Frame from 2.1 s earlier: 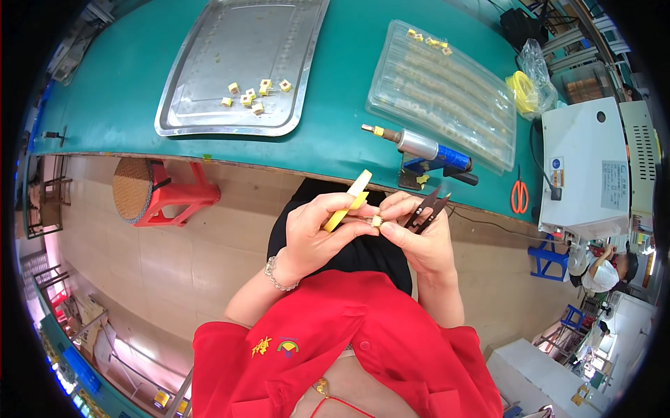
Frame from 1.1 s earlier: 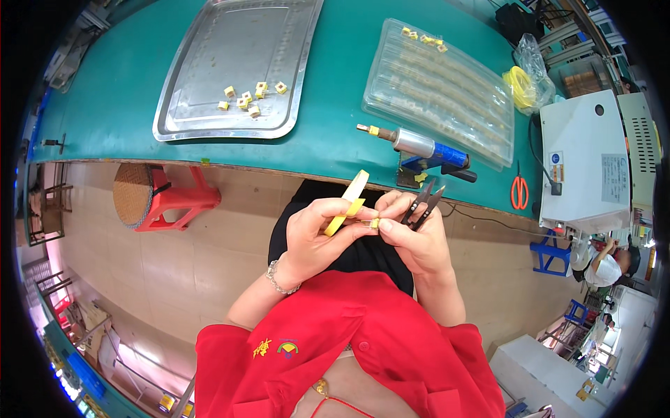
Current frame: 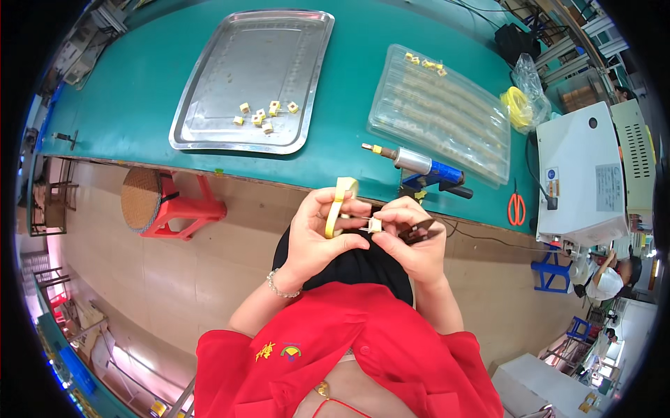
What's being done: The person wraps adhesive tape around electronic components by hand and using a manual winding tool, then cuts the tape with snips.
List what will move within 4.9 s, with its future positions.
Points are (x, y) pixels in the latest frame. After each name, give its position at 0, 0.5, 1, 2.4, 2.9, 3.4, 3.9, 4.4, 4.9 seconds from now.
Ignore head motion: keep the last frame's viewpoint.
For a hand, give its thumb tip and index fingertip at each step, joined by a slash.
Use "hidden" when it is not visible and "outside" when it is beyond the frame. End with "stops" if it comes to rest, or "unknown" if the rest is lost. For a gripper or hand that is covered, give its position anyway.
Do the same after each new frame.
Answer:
yellow tape roll: (340, 205) (344, 209) (349, 215) (350, 211) (352, 213) (346, 210) stops
black thread snips: (418, 232) (423, 221) (419, 221) (416, 224) (413, 219) (430, 229) (423, 234) (421, 224) (422, 222)
small yellow component with pins: (375, 225) (364, 231) (370, 239) (371, 237) (372, 242) (368, 228) (371, 230) stops
left hand: (364, 239)/(347, 196) (358, 233)/(348, 202) (361, 241)/(357, 209) (365, 239)/(362, 221) (365, 243)/(366, 226) (360, 231)/(355, 200) (361, 233)/(357, 200) (368, 234)/(359, 206) (369, 235)/(366, 213)
right hand: (376, 237)/(379, 218) (384, 231)/(382, 219) (378, 237)/(385, 225) (379, 238)/(379, 236) (383, 241)/(381, 242) (389, 239)/(388, 224) (380, 238)/(382, 228) stops

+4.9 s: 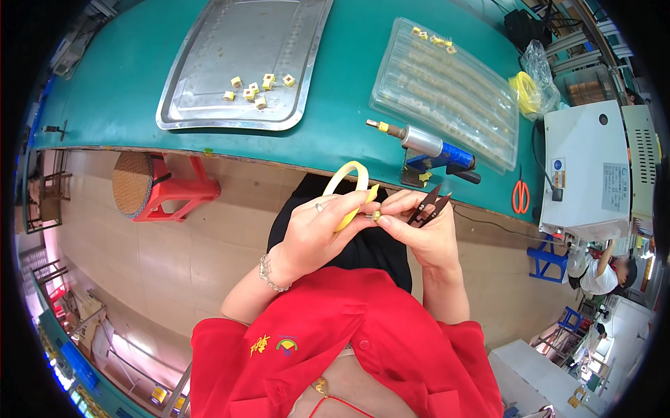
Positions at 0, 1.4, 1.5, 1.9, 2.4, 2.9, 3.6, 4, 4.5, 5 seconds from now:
yellow tape roll: (348, 192) (350, 196) (350, 196) (350, 199) (350, 197) (332, 110) (341, 113) (338, 117) (351, 208) (354, 202)
black thread snips: (428, 208) (431, 236) (431, 237) (427, 241) (433, 221) (442, 220) (438, 210) (439, 210) (413, 182) (430, 170)
small yellow component with pins: (376, 215) (376, 218) (377, 218) (376, 219) (372, 215) (353, 121) (368, 124) (375, 126) stops
left hand: (371, 220)/(368, 196) (373, 225)/(364, 196) (373, 226)/(365, 198) (373, 227)/(366, 203) (362, 220)/(357, 193) (345, 131)/(334, 97) (354, 136)/(348, 107) (352, 139)/(344, 102) (354, 218)/(367, 196) (361, 210)/(368, 173)
right hand: (385, 221)/(384, 210) (386, 227)/(386, 216) (386, 227)/(387, 216) (383, 227)/(386, 217) (386, 225)/(387, 214) (405, 215)/(404, 206) (405, 207)/(404, 199) (404, 205)/(402, 198) (385, 185)/(378, 181) (391, 164)/(395, 162)

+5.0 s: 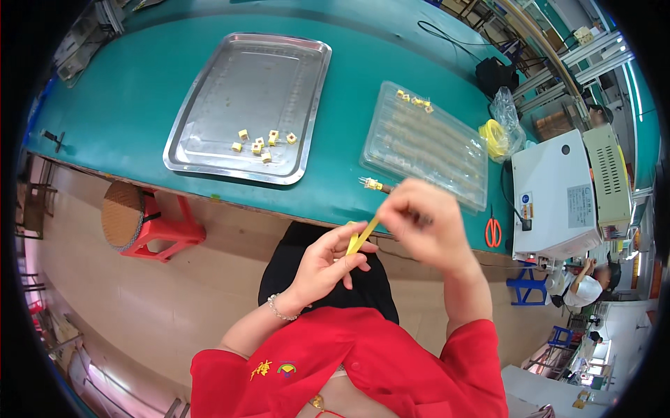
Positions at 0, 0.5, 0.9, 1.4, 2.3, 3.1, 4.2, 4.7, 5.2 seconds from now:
yellow tape roll: (354, 247) (357, 236) (356, 234) (358, 227) (357, 218) hidden hidden hidden hidden
black thread snips: (418, 217) (412, 164) (403, 156) (386, 150) (489, 252) (461, 245) (397, 189) (408, 177) (403, 171)
black crank handle of winding tool: hidden hidden hidden hidden (465, 241) (440, 240) (444, 211) stops
right hand: (387, 215)/(390, 213) (383, 173)/(388, 176) (378, 173)/(383, 175) (372, 181)/(379, 183) (468, 246)/(467, 234) (447, 241)/(443, 238) (391, 194)/(382, 177) (386, 194)/(379, 182) (383, 194)/(380, 185)

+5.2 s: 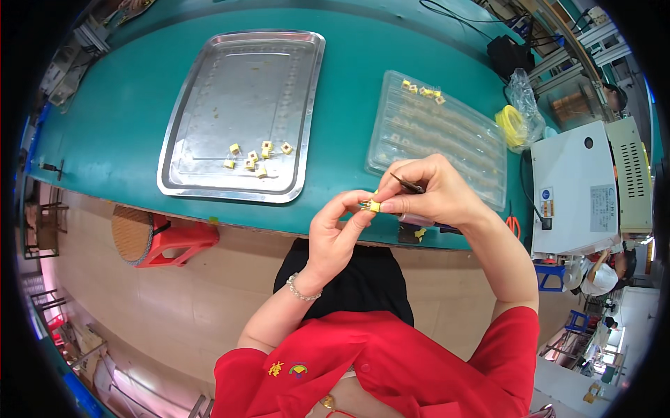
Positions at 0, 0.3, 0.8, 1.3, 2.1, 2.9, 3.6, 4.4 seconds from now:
black thread snips: (409, 185) (407, 183) (413, 193) (414, 198) (413, 191) (499, 182) (477, 262) (521, 230)
small yellow component with pins: (374, 207) (373, 206) (374, 207) (373, 207) (374, 208) (374, 202) (363, 186) (359, 203)
black crank handle of winding tool: (450, 230) (450, 230) (450, 230) (450, 230) (450, 230) (450, 230) (463, 253) (496, 211)
left hand: (371, 212)/(370, 196) (371, 212)/(370, 196) (370, 214)/(371, 200) (371, 213)/(373, 199) (371, 214)/(372, 201) (371, 214)/(371, 191) (360, 249)/(349, 214) (359, 244)/(350, 210)
right hand: (387, 213)/(383, 201) (381, 211)/(381, 204) (385, 211)/(382, 204) (386, 209)/(382, 203) (387, 209)/(387, 205) (473, 173)/(466, 165) (465, 252)/(462, 243) (497, 215)/(496, 207)

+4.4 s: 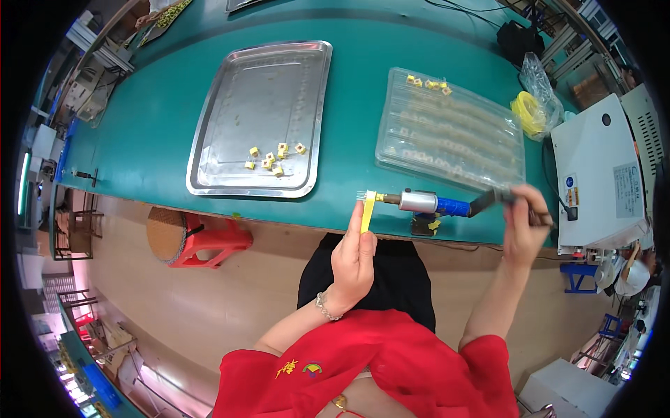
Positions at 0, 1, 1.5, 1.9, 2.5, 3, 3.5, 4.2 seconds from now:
yellow tape roll: (365, 225) (385, 217) (371, 248) (371, 246) (357, 175) (312, 172) (222, 141) (286, 215)
black thread snips: (538, 217) (495, 239) (400, 204) (396, 201) (461, 211) (500, 221) (503, 130) (512, 120)
small yellow component with pins: (370, 196) (376, 191) (379, 190) (379, 190) (381, 190) (306, 123) (245, 76) (245, 76)
small yellow component with pins: (446, 91) (446, 91) (446, 91) (446, 91) (446, 91) (446, 91) (446, 91) (482, 117)
black crank handle of winding tool: (508, 196) (473, 217) stops
left hand: (369, 235)/(359, 202) (371, 205)/(377, 191) (369, 210)/(387, 213) (370, 210)/(388, 215) (382, 198)/(367, 160) (313, 179)/(295, 158) (238, 139)/(222, 120) (309, 226)/(291, 206)
right hand: (512, 202)/(510, 193) (480, 237)/(483, 221) (422, 213)/(412, 188) (414, 211)/(403, 182) (457, 221)/(456, 188) (520, 216)/(486, 197) (481, 128)/(482, 124) (486, 129)/(483, 112)

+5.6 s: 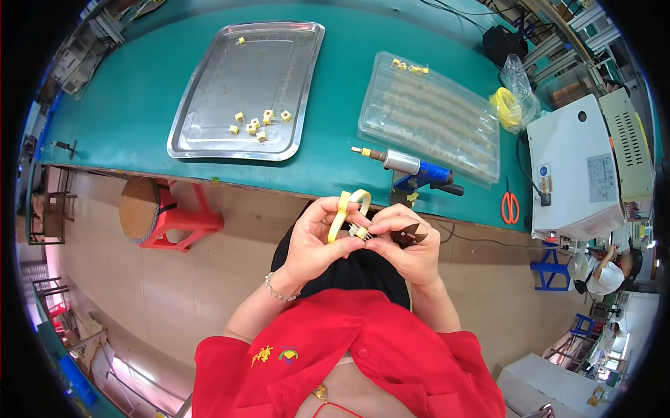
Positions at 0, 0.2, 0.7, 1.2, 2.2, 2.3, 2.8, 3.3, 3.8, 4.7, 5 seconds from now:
left hand: (359, 239)/(351, 204) (355, 240)/(347, 205) (361, 246)/(353, 220) (366, 253)/(366, 235) (367, 246)/(362, 233) (367, 247)/(362, 234) (358, 239)/(347, 211) (359, 240)/(351, 216) (363, 240)/(356, 221) stops
right hand: (369, 245)/(372, 228) (374, 243)/(374, 229) (377, 246)/(379, 236) (375, 247)/(378, 240) (375, 243)/(376, 236) (376, 243)/(377, 237) (381, 245)/(379, 231) (376, 242)/(379, 232) (373, 241)/(376, 229) (375, 244)/(377, 235) (375, 246)/(377, 235)

